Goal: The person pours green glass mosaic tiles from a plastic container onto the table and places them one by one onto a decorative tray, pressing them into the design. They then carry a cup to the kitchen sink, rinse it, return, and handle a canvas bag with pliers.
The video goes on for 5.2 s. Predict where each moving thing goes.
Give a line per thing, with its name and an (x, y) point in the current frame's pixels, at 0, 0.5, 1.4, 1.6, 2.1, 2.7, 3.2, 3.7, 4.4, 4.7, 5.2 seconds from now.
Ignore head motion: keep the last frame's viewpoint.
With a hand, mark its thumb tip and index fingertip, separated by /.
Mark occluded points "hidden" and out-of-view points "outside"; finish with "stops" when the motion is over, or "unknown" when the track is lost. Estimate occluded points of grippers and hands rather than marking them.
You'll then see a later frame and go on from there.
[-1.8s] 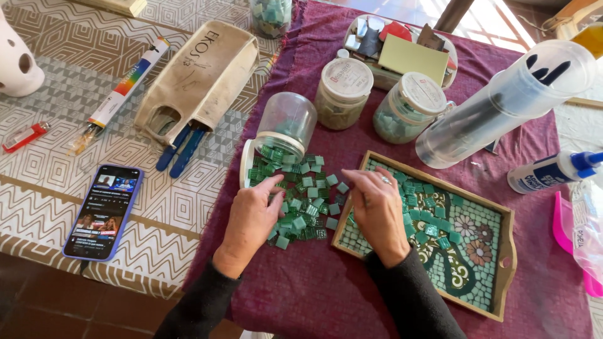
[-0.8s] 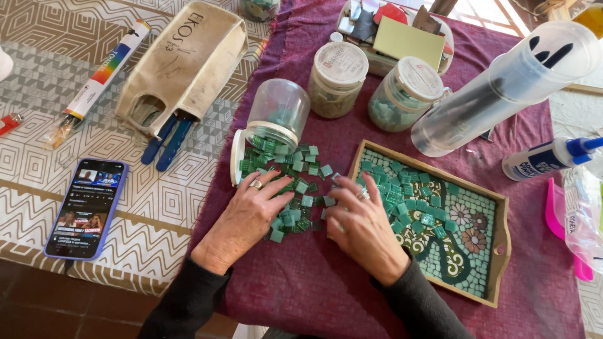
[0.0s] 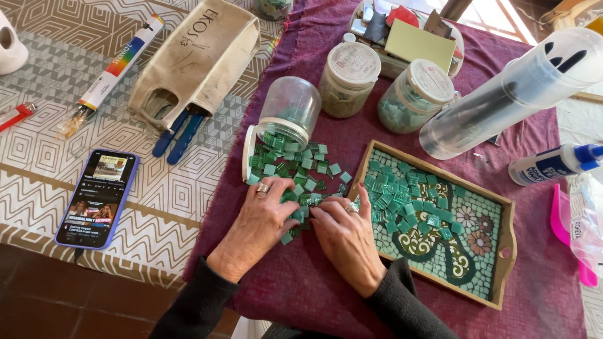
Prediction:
left hand: (292, 223)/(294, 210) (308, 217)/(314, 178) (273, 198)/(281, 162) (282, 178)/(286, 146) (236, 181)/(265, 154) (235, 162)/(243, 122) (289, 183)/(294, 170) (282, 176)/(272, 175) (266, 186)/(271, 176) (279, 193)/(272, 180) (282, 189)/(274, 186)
right hand: (314, 220)/(312, 211) (364, 203)/(363, 196) (282, 205)/(268, 180) (304, 191)/(294, 181) (278, 121)/(319, 100) (306, 116)/(320, 108) (297, 167)/(301, 159) (308, 177)/(302, 177) (332, 158)/(329, 162) (317, 205)/(311, 198) (320, 182)/(320, 190)

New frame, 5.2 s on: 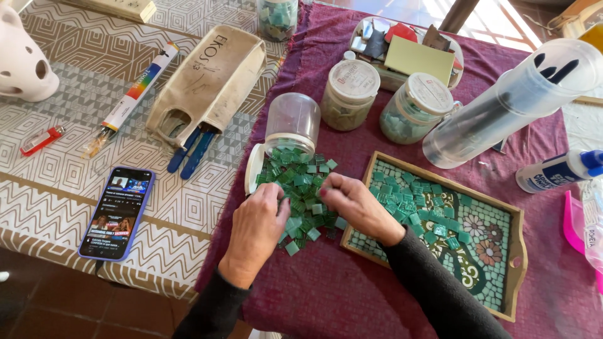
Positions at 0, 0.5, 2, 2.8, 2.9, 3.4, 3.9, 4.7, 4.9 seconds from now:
left hand: (288, 201)/(280, 198) (392, 207)/(390, 177) (320, 231)/(327, 233) (308, 198)/(319, 181) (305, 207)/(314, 192) (301, 196)/(309, 182) (311, 177)/(309, 156) (290, 219)/(296, 196) (277, 219)/(286, 200)
right hand: (323, 193)/(324, 201) (383, 174)/(367, 181) (339, 226)/(329, 225) (324, 170)/(321, 153) (323, 171)/(319, 159) (347, 160)/(336, 165) (373, 216)/(376, 214) (311, 171)/(312, 153) (309, 170)/(315, 160)

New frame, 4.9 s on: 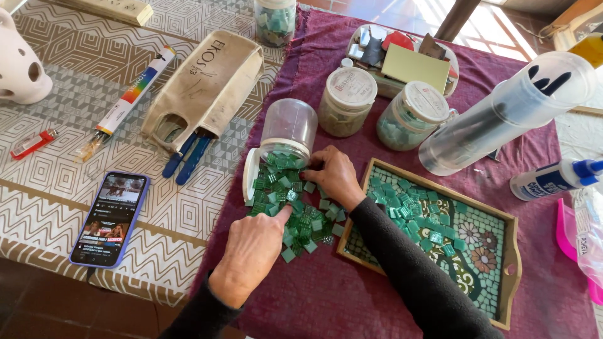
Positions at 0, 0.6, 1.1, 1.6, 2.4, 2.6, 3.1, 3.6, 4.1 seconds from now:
pile of green glass mosaic tiles: (292, 202) (298, 209) (286, 208) (298, 209) (289, 206) (291, 208) (296, 214) (287, 202) (305, 196)
left hand: (272, 227)/(282, 208) (294, 196)/(292, 194) (358, 242)/(353, 245) (289, 194)/(297, 179) (316, 192)/(312, 185) (320, 218)/(308, 206) (307, 201)/(306, 205) (333, 196)/(345, 192) (323, 242)/(333, 223)
right hand: (305, 177)/(311, 166) (332, 190)/(327, 185) (371, 208)/(362, 202) (338, 200)/(332, 197) (338, 175)/(329, 187) (339, 175)/(335, 191) (334, 195)/(329, 204) (403, 198)/(395, 193) (375, 248)/(369, 221)

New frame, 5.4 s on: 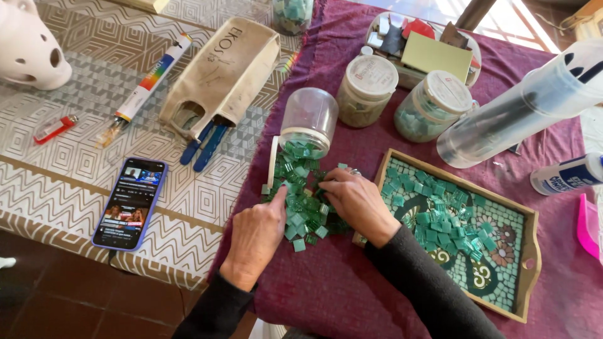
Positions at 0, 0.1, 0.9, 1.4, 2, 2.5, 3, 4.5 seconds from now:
pile of green glass mosaic tiles: (301, 198) (306, 197) (309, 200) (317, 199) (306, 196) (302, 197) (300, 196) (307, 199)
left hand: (279, 208)/(284, 187) (280, 207)/(282, 184) (294, 206)/(295, 194) (324, 193)/(315, 170) (316, 232)/(317, 204) (269, 222)/(275, 209) (277, 227)/(279, 208) (295, 230)/(296, 208)
right hand: (328, 194)/(321, 188) (340, 190)/(331, 184) (346, 188)/(344, 176) (382, 190)/(375, 175) (343, 218)/(324, 195) (319, 239)/(304, 218) (318, 225)/(318, 196) (384, 206)/(379, 193)

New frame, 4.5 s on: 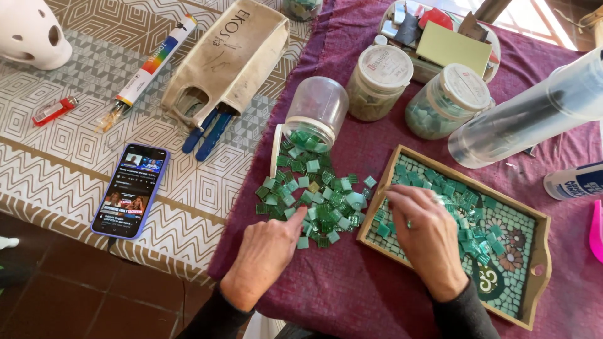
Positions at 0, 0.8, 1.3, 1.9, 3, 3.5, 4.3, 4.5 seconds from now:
pile of green glass mosaic tiles: (311, 195) (300, 195) (300, 195) (309, 195) (322, 185) (323, 190) (319, 194) (305, 192)
left hand: (298, 227)/(299, 204) (261, 220)/(255, 197) (258, 216)/(265, 192) (288, 220)/(300, 210) (279, 202)/(283, 193) (411, 217)/(416, 209) (333, 211)/(344, 195) (346, 237)/(354, 214)
right hand: (391, 206)/(386, 193) (289, 195)/(288, 187) (309, 185)/(310, 189) (344, 223)/(332, 205) (326, 212)/(323, 197) (442, 225)/(492, 197) (397, 245)/(399, 225) (374, 251)/(375, 238)

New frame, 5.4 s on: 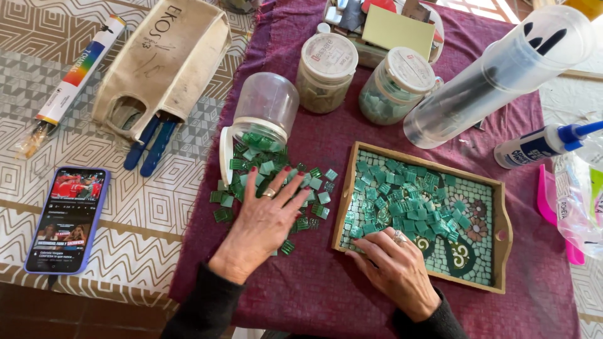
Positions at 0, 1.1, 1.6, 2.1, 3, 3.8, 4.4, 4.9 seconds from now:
clear plastic jar with white hinged lid: (265, 110) (265, 110) (265, 110) (269, 114) (286, 132) (290, 128) stops
pile of green glass mosaic tiles: (269, 192) (270, 195) (270, 195) (270, 195) (272, 206) (269, 212) stops
left hand: (297, 213)/(305, 190) (326, 248)/(329, 221) (233, 209)/(216, 189) (204, 155)/(200, 132) (231, 169)/(236, 144) (222, 147)/(233, 124) (229, 155)/(239, 132) (235, 164)/(247, 139)
right hand: (351, 251)/(355, 243) (333, 229)/(332, 234) (377, 214)/(377, 204) (301, 203)/(299, 185) (273, 230)/(289, 187) (293, 154)/(284, 150) (306, 165)/(296, 161) (296, 184)/(283, 164)

